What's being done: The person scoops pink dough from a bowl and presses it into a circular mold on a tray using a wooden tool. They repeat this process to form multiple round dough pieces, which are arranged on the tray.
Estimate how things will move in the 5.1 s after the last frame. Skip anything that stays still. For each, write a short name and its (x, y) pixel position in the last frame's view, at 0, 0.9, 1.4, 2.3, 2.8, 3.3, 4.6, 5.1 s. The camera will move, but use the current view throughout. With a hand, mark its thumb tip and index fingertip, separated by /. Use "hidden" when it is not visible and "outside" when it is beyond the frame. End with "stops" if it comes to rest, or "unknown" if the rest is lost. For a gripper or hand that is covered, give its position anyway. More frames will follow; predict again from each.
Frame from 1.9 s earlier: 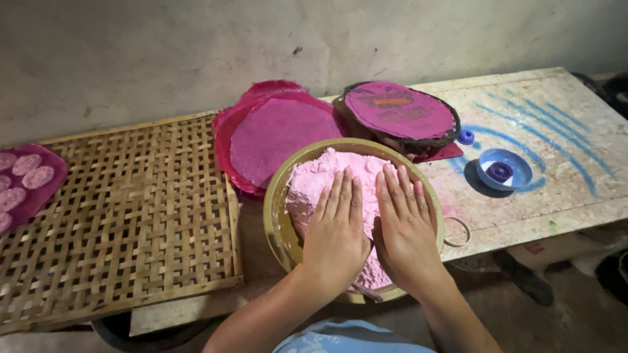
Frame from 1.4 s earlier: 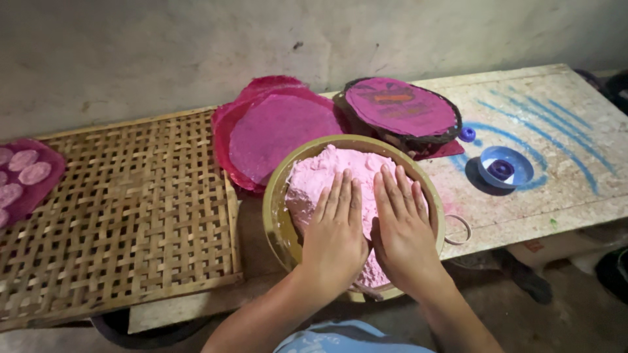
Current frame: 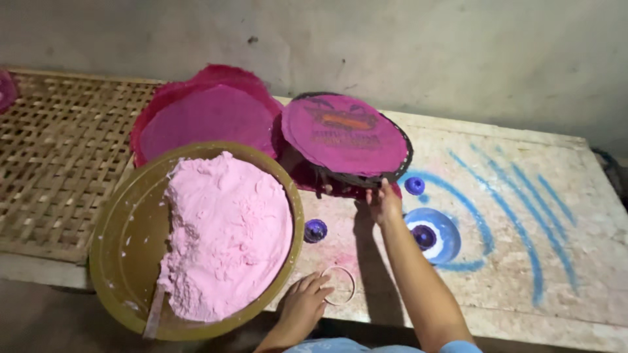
round black woven tray: (344, 145) (429, 242) (443, 241) (432, 245) (432, 244) (437, 243) (444, 249) (445, 249)
printed pink mesh sheet: (343, 134) (429, 243) (441, 241) (446, 240) (448, 240) (456, 224) (450, 241) (441, 246)
pink ring mold: (337, 285) (412, 255) (432, 261) (433, 245) (429, 246) (473, 211) (417, 263) (415, 262)
left hand: (324, 305)/(332, 287) (403, 278)/(404, 271) (429, 281)/(431, 274) (368, 262)/(367, 254) (372, 266)/(369, 255) (376, 264)/(373, 255) (384, 273)/(379, 261) (382, 275)/(378, 263)
right hand: (385, 172)/(377, 174) (488, 304)/(482, 293) (458, 267)/(456, 246) (410, 278)/(414, 260) (406, 275)/(413, 260) (472, 220)/(467, 220) (432, 287)/(418, 255) (518, 261)/(542, 250)

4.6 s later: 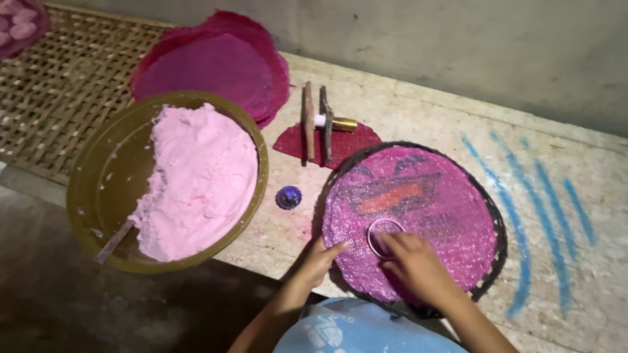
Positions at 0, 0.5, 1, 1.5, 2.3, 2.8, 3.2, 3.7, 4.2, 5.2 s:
round black woven tray: (412, 228) (414, 229) (386, 183) stops
printed pink mesh sheet: (409, 222) (408, 225) (364, 181) stops
pink ring mold: (387, 238) (385, 237) (384, 239) (383, 240) (353, 211) stops
wooden dough press with brass barrel: (320, 122) (320, 122) (318, 113) (416, 104) (378, 196) (359, 193) (369, 183) (374, 193) (364, 182) (198, 273)
left hand: (348, 242)/(350, 230) (345, 244)/(349, 231) (308, 244)/(302, 225) (373, 231)/(363, 216) (297, 135)/(322, 140) (283, 152)/(299, 158) (301, 141)/(315, 149) (306, 151)/(319, 158) (298, 136)/(315, 145) (180, 267)/(206, 251)
right hand: (389, 265)/(382, 230) (505, 256)/(540, 249) (304, 142)/(343, 110) (415, 174)/(410, 146) (415, 191)/(415, 234) (382, 192)/(397, 231) (394, 185)/(403, 204) (399, 194)/(416, 225) (389, 186)/(396, 206) (189, 262)/(225, 253)

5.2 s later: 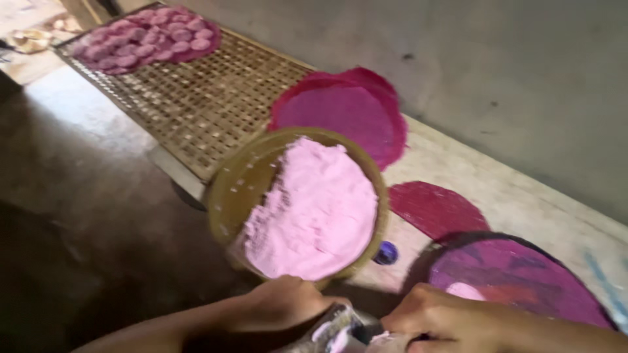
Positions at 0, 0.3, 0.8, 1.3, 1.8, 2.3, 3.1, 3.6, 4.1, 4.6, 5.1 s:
wooden dough press with brass barrel: (353, 335) (256, 219) (185, 146) (214, 158) (215, 157) (215, 144) (267, 183) (256, 172) (260, 183) (254, 173) (235, 137)
flat dough spatula: (238, 247) (237, 245) (234, 240) (249, 209) (265, 200) (283, 223) (289, 190) (300, 182) (275, 182) (272, 179) (264, 189)
left hand: (323, 316)/(346, 307) (222, 226)/(247, 218) (198, 171)/(200, 167) (228, 172)/(226, 164) (229, 172)/(227, 165) (229, 158)/(219, 145) (269, 194)/(277, 179) (256, 190)/(263, 177) (270, 185)/(272, 169) (254, 179)/(252, 145) (244, 151)/(232, 128)
right hand: (412, 349)/(415, 339) (349, 230)/(353, 210) (227, 219)/(226, 221) (259, 216)/(247, 208) (271, 193)/(271, 194) (294, 215)/(291, 217) (317, 201)/(303, 182) (335, 197)/(330, 185) (295, 195)/(287, 178) (292, 191)/(286, 175) (293, 208)/(282, 182)

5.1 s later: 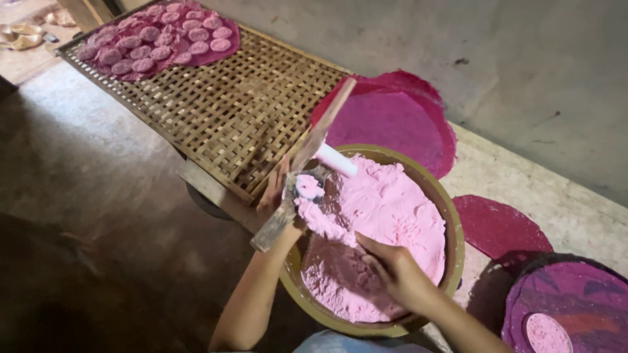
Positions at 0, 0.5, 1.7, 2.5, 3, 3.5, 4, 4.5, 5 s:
round black woven tray: (569, 309) (569, 309) (569, 309) (569, 309) (569, 309) outside outside stops
printed pink mesh sheet: (569, 312) (569, 312) (569, 312) (569, 312) (569, 312) outside outside stops
pink ring mold: (548, 335) (548, 335) hidden outside (569, 323) (545, 325) (535, 341) (541, 348) (541, 348)
wooden dough press with brass barrel: (304, 176) (274, 152) outside outside outside outside outside outside (608, 351)
flat dough spatula: (332, 229) (335, 244) (263, 269) stops
left hand: (315, 191)/(301, 167) (291, 178)/(285, 162) outside outside/(566, 334) (565, 347)/(577, 287) (514, 336)/(497, 289) outside (574, 319)/(584, 302) (532, 255)/(544, 260)
right hand: (372, 256)/(358, 225) (375, 275)/(357, 248) outside outside outside outside outside outside outside

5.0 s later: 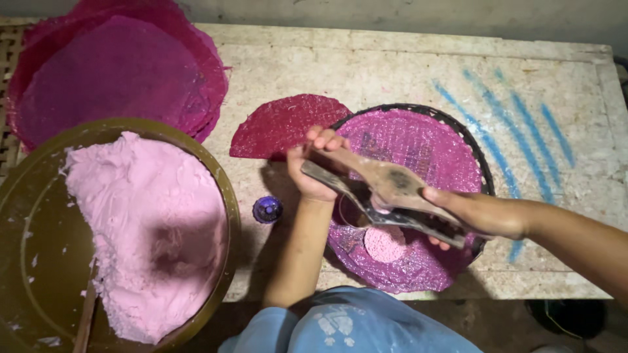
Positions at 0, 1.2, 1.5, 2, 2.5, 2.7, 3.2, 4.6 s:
pink ring mold: (357, 209) (357, 209) (357, 209) (357, 209) (363, 206) (363, 167) stops
wooden dough press with brass barrel: (388, 191) (381, 191) (376, 179) (387, 177) (495, 172) (501, 172) (398, 176) (377, 144)
left hand: (300, 143)/(312, 141) (301, 143)/(314, 142) (302, 132)/(314, 132) (314, 142)/(330, 137) (359, 226)/(359, 173) (360, 194)/(357, 143) (299, 108)/(352, 103) (293, 102)/(312, 115)
right hand: (429, 193)/(427, 233) (409, 195)/(422, 234) (410, 188)/(419, 220) (435, 200)/(419, 213) (542, 214)/(478, 208) (547, 215)/(484, 205) (436, 176)/(430, 212) (403, 145)/(416, 170)

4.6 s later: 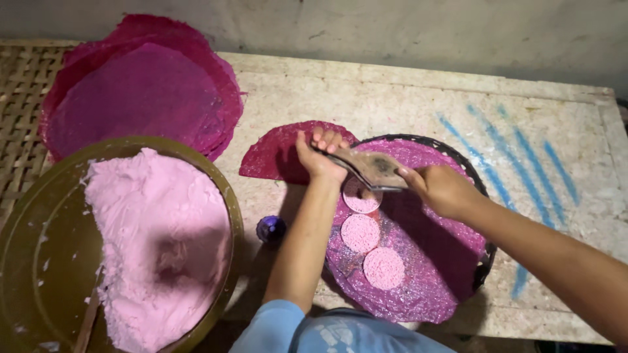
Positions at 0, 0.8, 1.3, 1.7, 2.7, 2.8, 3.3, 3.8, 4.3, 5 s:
pink ring mold: (362, 194) (362, 194) (363, 192) (363, 192) (391, 160) (383, 162) (383, 162) (383, 162) (383, 162) hidden
wooden dough press with brass barrel: (376, 171) (378, 163) (423, 162) (460, 188) (506, 196) (511, 198) outside outside outside outside
flat dough spatula: (88, 324) (88, 324) (88, 324) (88, 324) (88, 324) (88, 324) (88, 324) (88, 324) (88, 324) (133, 235)
left hand: (297, 129)/(314, 141) (338, 165)/(355, 167) (355, 201)/(358, 186) (352, 214)/(359, 196) (407, 189)/(396, 130) (434, 200)/(427, 134) outside outside (2, 324)/outside outside/(7, 270)
right hand: (400, 172)/(414, 196) (410, 171)/(420, 197) (457, 178)/(442, 207) (487, 213)/(450, 229) (524, 236)/(480, 239) (520, 235)/(485, 239) outside outside (118, 293)/(109, 271) (162, 230)/(148, 224)

